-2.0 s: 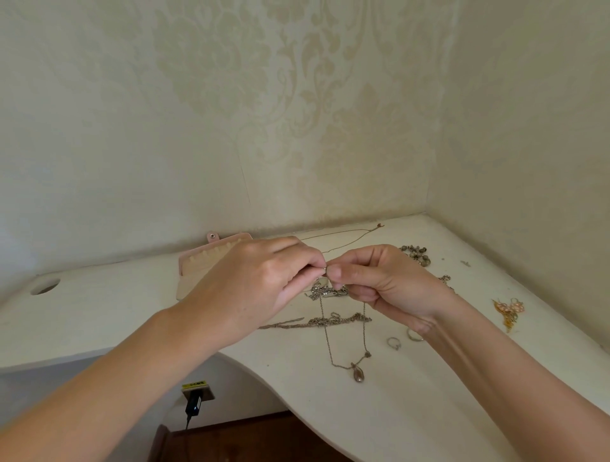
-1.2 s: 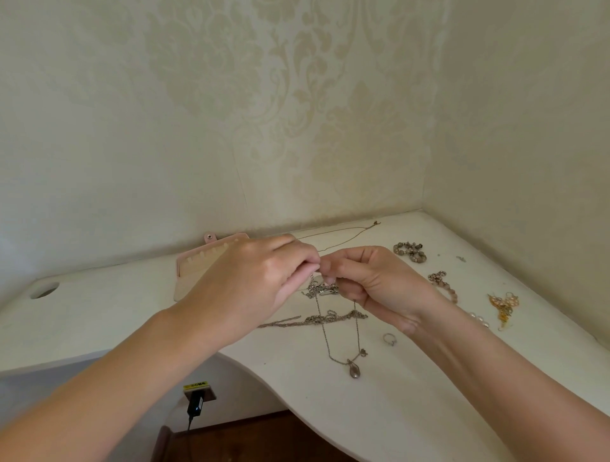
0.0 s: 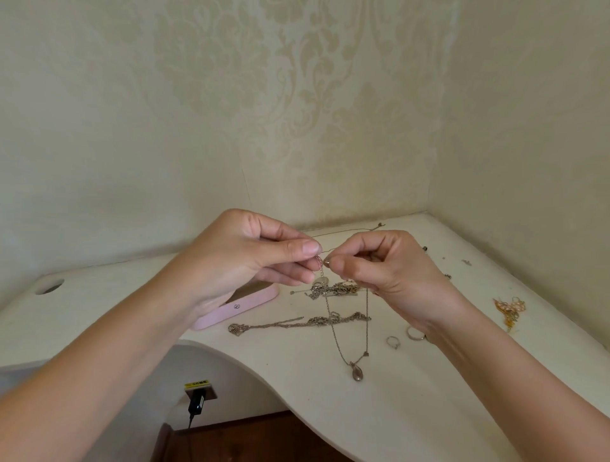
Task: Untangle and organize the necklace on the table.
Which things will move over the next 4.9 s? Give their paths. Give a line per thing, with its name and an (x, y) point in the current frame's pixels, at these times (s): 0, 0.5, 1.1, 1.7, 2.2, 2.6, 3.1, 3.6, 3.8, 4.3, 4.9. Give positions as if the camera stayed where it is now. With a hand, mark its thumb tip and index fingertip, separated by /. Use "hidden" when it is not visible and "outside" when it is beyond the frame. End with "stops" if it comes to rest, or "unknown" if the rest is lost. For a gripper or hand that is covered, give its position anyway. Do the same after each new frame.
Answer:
thin necklace with oval pendant: (349, 329) (349, 329) (355, 328) (351, 261) (338, 233) (347, 245) (342, 248) stops
silver necklace with heart pendant: (315, 322) (315, 322) (315, 322) (315, 322) (315, 322) (315, 322) (315, 322) (321, 321) (333, 311) (357, 297) (314, 254)
silver necklace with rectangular pendant: (343, 319) (343, 319) (343, 319) (343, 319) (343, 319) (343, 319) (343, 319) (343, 319) (341, 308) (364, 322) (343, 313)
left hand: (319, 253)/(324, 256) (326, 261)/(329, 266) (322, 246)/(322, 250) (365, 256)/(376, 258) (307, 247)/(315, 257) (302, 263)/(306, 266) (322, 259)/(314, 263) (312, 345)/(303, 305) (313, 344)/(305, 304) (327, 330)/(318, 289) (273, 231)/(274, 244)
right hand: (327, 267)/(332, 268) (328, 271)/(330, 272) (329, 259)/(323, 250) (335, 166)/(328, 177) (380, 200)/(382, 206) (388, 227)/(393, 236) (337, 278)/(338, 277) (350, 315)/(360, 318) (363, 267)/(369, 271) (362, 247)/(364, 247) (373, 248)/(360, 247)

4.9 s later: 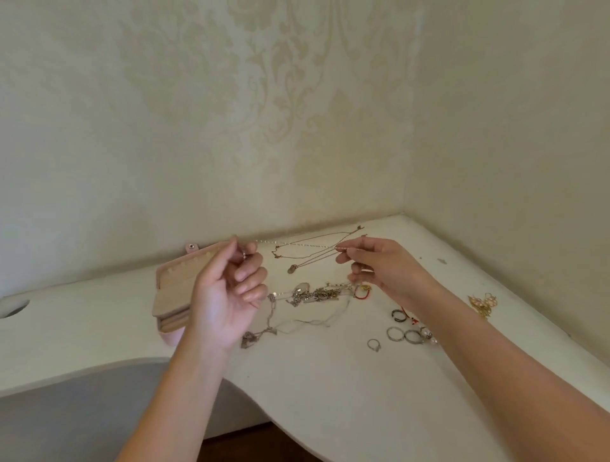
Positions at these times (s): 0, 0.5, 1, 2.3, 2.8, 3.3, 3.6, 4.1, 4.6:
silver necklace with heart pendant: (291, 262) (258, 282) (218, 288) (308, 245) (324, 265) stops
fine necklace with small round pendant: (286, 326) (286, 326) (286, 326) (286, 326) (286, 326) (286, 326) (294, 340) (309, 365) (324, 391)
silver necklace with rectangular pendant: (324, 319) (334, 316) (351, 323) (347, 332) (347, 332) (347, 332) (345, 334) (372, 382) (380, 389)
left hand: (245, 241)/(248, 254) (240, 250)/(246, 239) (228, 250)/(246, 240) (265, 214)/(268, 220) (276, 253)/(287, 253) (322, 268)/(333, 264) (331, 303)/(337, 283) (344, 366)/(350, 323) (325, 407)/(315, 387)
right hand: (350, 252)/(338, 252) (326, 270)/(335, 289) (329, 291)/(325, 290) (347, 229)/(339, 236) (363, 248)/(367, 255) (335, 288)/(341, 285) (356, 351)/(355, 339) (396, 398)/(392, 385) (341, 390)/(337, 386)

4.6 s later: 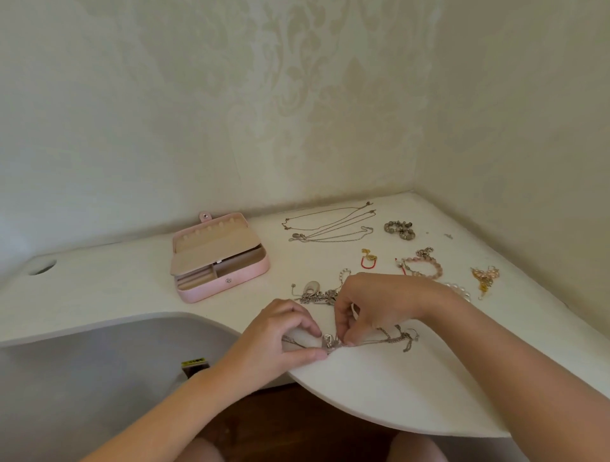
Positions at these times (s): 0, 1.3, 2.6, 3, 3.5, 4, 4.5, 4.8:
fine necklace with small round pendant: (329, 342) (329, 319) (318, 293) (312, 282) (314, 284) (259, 321) (245, 308) (230, 312)
silver necklace with rectangular pendant: (386, 337) (386, 337) (386, 337) (386, 337) (386, 337) (386, 337) (335, 337) (337, 337)
left hand: (329, 355)/(321, 340) (333, 313)/(332, 314) (285, 274)/(267, 308) (240, 263)/(229, 292) (244, 275)/(249, 279) (225, 261)/(243, 230) (183, 230)/(201, 211) (166, 234)/(198, 214)
right hand: (344, 344)/(341, 340) (348, 314)/(341, 304) (337, 268)/(342, 281) (359, 233)/(370, 250) (359, 246)/(368, 262) (313, 277)/(304, 267) (305, 340)/(303, 327) (307, 336)/(307, 334)

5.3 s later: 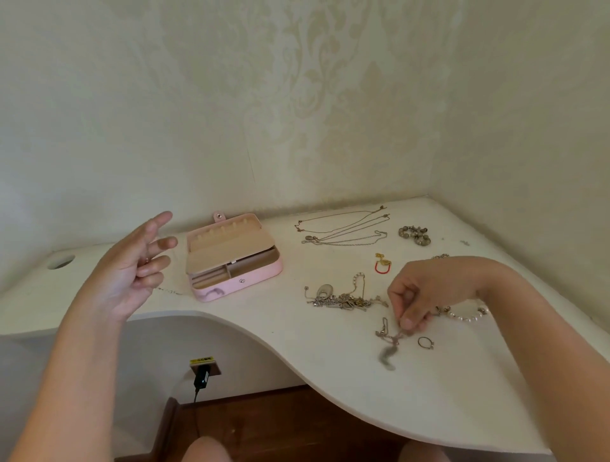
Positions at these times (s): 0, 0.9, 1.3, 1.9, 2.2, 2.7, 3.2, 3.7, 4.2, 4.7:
fine necklace with small round pendant: (181, 290) (273, 286) (306, 239) (286, 264) (318, 209) (349, 234) (349, 249) (348, 247) (337, 256) (337, 256)
silver necklace with rectangular pendant: (389, 343) (412, 347) (412, 347) (412, 347) (412, 347) (412, 347) (412, 347) (412, 347) (412, 347) (425, 348)
left hand: (153, 219)/(174, 215) (313, 205)/(296, 235) (283, 187)/(281, 208) (306, 192)/(300, 219) (287, 222)/(289, 239) (305, 242)/(315, 243) (284, 273)/(301, 269) (264, 295)/(278, 280) (313, 273)/(329, 247) (388, 363)/(406, 326)
right hand: (404, 334)/(403, 327) (279, 233)/(275, 231) (345, 181)/(367, 215) (291, 191)/(308, 218) (327, 143)/(344, 172) (394, 221)/(392, 229) (399, 244)/(393, 244) (424, 224)/(412, 228) (401, 255)/(394, 250) (431, 362)/(436, 342)

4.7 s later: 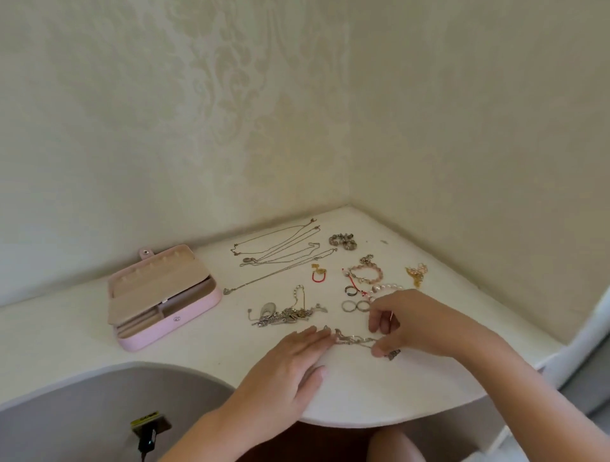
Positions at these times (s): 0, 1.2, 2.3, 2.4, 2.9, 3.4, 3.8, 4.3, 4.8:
fine necklace with small round pendant: (281, 271) (281, 271) (281, 271) (281, 271) (281, 271) (281, 271) (281, 271) (269, 275) (283, 272)
silver necklace with rectangular pendant: (362, 342) (328, 385) (277, 192) (269, 191) (251, 280) (247, 298) (245, 302) (250, 304) (253, 307)
left hand: (331, 364)/(343, 326) (258, 371)/(251, 340) (201, 172)/(215, 187) (176, 185)/(187, 191) (192, 289)/(201, 297) (195, 309)/(200, 319) (194, 313)/(195, 315) (186, 316)/(186, 309) (292, 359)/(295, 316)
right hand: (369, 353)/(370, 334) (425, 418)/(418, 411) (343, 206)/(356, 224) (362, 192)/(363, 209) (305, 239)/(300, 247) (292, 254)/(296, 265) (298, 267)/(306, 264) (301, 265)/(306, 258) (341, 250)/(354, 259)

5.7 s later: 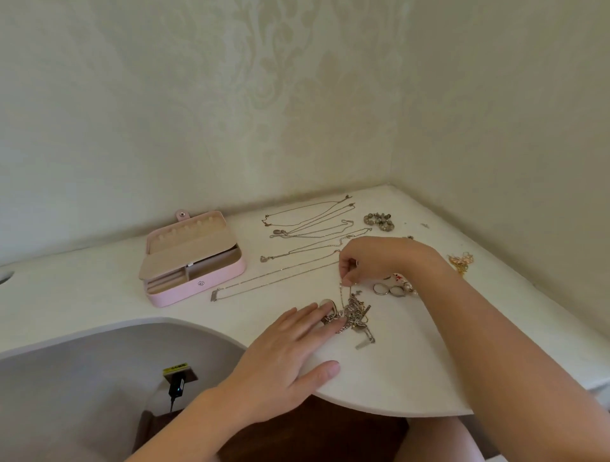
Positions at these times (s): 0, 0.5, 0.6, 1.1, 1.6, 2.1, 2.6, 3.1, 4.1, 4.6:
gold necklace with pearls: (346, 291) (362, 245) (373, 234) (398, 204) (324, 219) (332, 221) (310, 210) (328, 203) (331, 205) (324, 199)
left hand: (340, 361)/(348, 315) (334, 370)/(348, 332) (333, 372)/(347, 334) (336, 341)/(335, 320) (293, 184)/(286, 205) (294, 186)/(325, 181) (283, 170)/(315, 169) (295, 173)/(340, 151) (301, 173)/(343, 154) (291, 167)/(333, 144)
right hand: (342, 282)/(343, 282) (373, 204)/(362, 203) (384, 184)/(382, 176) (392, 148)/(392, 138) (382, 206)/(375, 200) (398, 215)/(369, 251) (360, 284)/(359, 289) (371, 274)/(355, 273) (380, 288)/(378, 287) (376, 310)/(383, 292)

